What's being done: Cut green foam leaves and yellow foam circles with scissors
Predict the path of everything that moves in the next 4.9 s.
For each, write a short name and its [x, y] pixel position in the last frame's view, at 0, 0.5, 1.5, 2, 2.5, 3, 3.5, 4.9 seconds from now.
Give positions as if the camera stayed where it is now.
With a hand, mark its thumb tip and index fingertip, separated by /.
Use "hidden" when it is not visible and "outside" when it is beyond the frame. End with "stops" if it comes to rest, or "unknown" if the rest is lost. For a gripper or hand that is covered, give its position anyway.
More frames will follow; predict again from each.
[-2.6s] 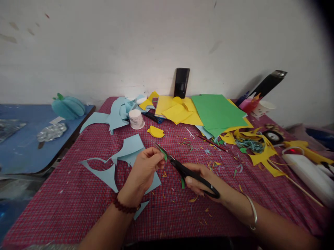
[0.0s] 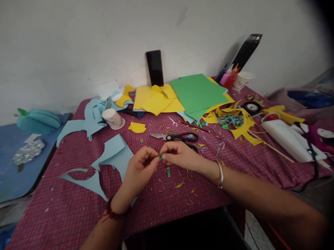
small green leaf cutout: [160, 157] [163, 157] [171, 143] [168, 143] [165, 150] [169, 142] [172, 137] [173, 146]
yellow circle cutout: [137, 128] [137, 128] [137, 128] [137, 128] [137, 128] [137, 128] [141, 129] [164, 152]
left hand: [159, 158]/[158, 159] [164, 161]/[160, 167] [159, 155]/[156, 157] [157, 153]/[157, 156] [164, 158]/[162, 161] [150, 155]/[153, 151] [137, 129]/[144, 128] [162, 156]/[161, 145]
right hand: [160, 158]/[163, 158] [162, 154]/[166, 156] [170, 142]/[173, 142] [168, 141]/[171, 142] [165, 143]/[167, 149] [169, 141]/[172, 143] [173, 138]/[175, 141] [173, 147]/[174, 148]

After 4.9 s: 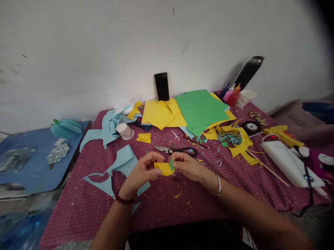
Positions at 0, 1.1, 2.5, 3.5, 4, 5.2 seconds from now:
small green leaf cutout: [172, 164] [171, 167] [173, 155] [174, 152] [172, 157] [174, 158]
yellow circle cutout: [164, 168] [164, 170] [158, 161] [168, 153] [165, 156] [159, 155]
folded yellow half-circle cutout: hidden [165, 167] hidden [151, 153] stops
left hand: [162, 172]/[162, 161] [161, 170]/[162, 164] [155, 156]/[152, 161] [153, 159]/[151, 154] [155, 153]/[161, 151] [159, 159]/[158, 160]
right hand: [171, 165]/[173, 164] [171, 166]/[171, 166] [173, 155]/[175, 157] [174, 152]/[177, 155] [174, 159]/[172, 163] [176, 159]/[176, 160]

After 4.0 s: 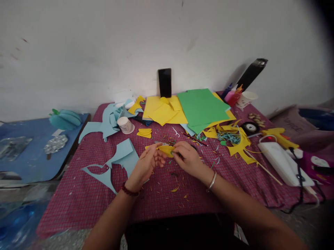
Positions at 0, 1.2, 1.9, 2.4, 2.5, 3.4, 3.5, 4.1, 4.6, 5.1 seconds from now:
small green leaf cutout: [173, 151] [174, 152] [170, 161] [170, 160] [169, 161] [169, 157] [169, 156] [168, 160] [176, 150] [172, 153]
yellow circle cutout: [166, 150] [160, 149] [161, 150] [162, 150] [162, 150] [168, 156] [168, 156] [167, 157] [165, 159] [169, 165]
left hand: [157, 146]/[162, 145] [160, 153]/[159, 154] [158, 154]/[159, 157] [160, 154]/[160, 158] [160, 154]/[160, 158] [169, 161]/[170, 162] [168, 160]/[168, 159] [168, 158]/[164, 153] [168, 159]/[167, 156] [171, 165]/[170, 164]
right hand: [174, 154]/[172, 157] [177, 154]/[177, 155] [172, 162]/[172, 163] [172, 162]/[172, 163] [171, 162]/[171, 164] [170, 158]/[172, 160] [170, 157]/[173, 158] [170, 160]/[172, 163] [177, 151]/[180, 152] [172, 155]/[174, 154]

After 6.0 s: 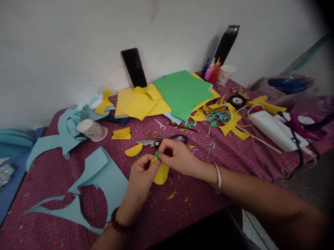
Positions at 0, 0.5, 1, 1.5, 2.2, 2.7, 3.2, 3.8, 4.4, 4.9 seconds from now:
small green leaf cutout: [158, 155] [119, 146] [130, 149] [151, 156] [152, 155] stops
small green stem strip: hidden hidden [159, 164] [160, 154] [159, 157] [159, 156] [161, 154] stops
yellow circle cutout: [160, 171] [128, 161] [137, 164] [155, 171] [156, 172] [157, 175] [156, 174] stops
left hand: [163, 160]/[159, 162] [126, 153]/[121, 155] [135, 156]/[129, 159] [155, 163]/[151, 167] [156, 162]/[152, 166] [157, 163]/[154, 165] [157, 165]/[156, 164] [160, 163]/[154, 163] [158, 162]/[153, 162] [158, 163]/[154, 165]
right hand: [160, 156]/[162, 156] [165, 172]/[165, 177] [162, 166]/[163, 166] [157, 158]/[159, 157] [157, 160]/[160, 159] [156, 161]/[156, 158] [155, 159]/[159, 158] stops

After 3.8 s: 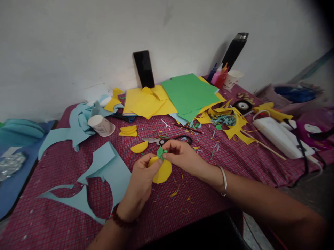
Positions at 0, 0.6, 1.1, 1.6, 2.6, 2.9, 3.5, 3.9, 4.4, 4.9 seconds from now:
small green leaf cutout: [160, 152] [158, 152] [160, 152] [160, 152] [163, 152] [163, 152] [165, 151] [165, 160] [160, 167] [160, 167]
small green stem strip: [165, 151] [165, 154] [167, 153] [167, 155] [170, 152] [169, 153] [164, 155] [160, 157] [156, 158] [156, 158]
yellow circle cutout: [161, 170] [160, 170] [161, 169] [160, 169] [160, 168] [160, 168] [160, 168] [151, 165] [150, 161] [153, 163]
long thin pale stick: [266, 147] [266, 147] [266, 147] [266, 147] [266, 147] [266, 147] [266, 147] [266, 147] [262, 143] [259, 139]
left hand: [166, 160]/[160, 161] [164, 159]/[159, 159] [164, 160]/[160, 162] [164, 160]/[160, 162] [165, 161]/[162, 160] [166, 161]/[163, 161] [166, 161]/[162, 161] [159, 158]/[153, 154] [156, 156]/[151, 149] [158, 157]/[153, 150]
right hand: [162, 156]/[164, 154] [162, 157]/[165, 156] [162, 156]/[166, 155] [163, 157]/[166, 156] [162, 157]/[168, 158] [163, 156]/[168, 157] [165, 151]/[168, 151] [168, 161]/[164, 162] [230, 134]/[224, 136] [270, 145]/[267, 148]

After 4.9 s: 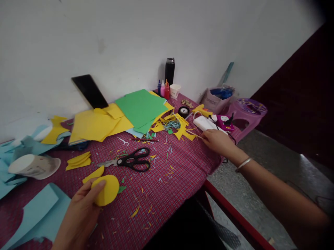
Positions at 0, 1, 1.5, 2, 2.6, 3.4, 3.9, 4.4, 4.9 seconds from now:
yellow circle cutout: [105, 190] [92, 194] [90, 189] [76, 196] [108, 192] [110, 186] [113, 179] [113, 185] [115, 189]
long thin pale stick: [197, 135] [198, 137] [196, 139] [197, 150] stops
left hand: [110, 182]/[105, 176] [95, 183]/[91, 182] [88, 185]/[85, 186] [74, 187]/[70, 191] [104, 183]/[102, 186] [114, 182]/[112, 183] [89, 179]/[108, 183] [118, 184]/[116, 182] [108, 182]/[110, 187]
right hand: [203, 138]/[203, 140] [205, 141]/[205, 140] [202, 144]/[199, 142] [153, 165]/[148, 165] [116, 187]/[120, 186] [116, 182]/[118, 182] [117, 174]/[123, 173] [118, 179]/[121, 177] [114, 183]/[121, 179]

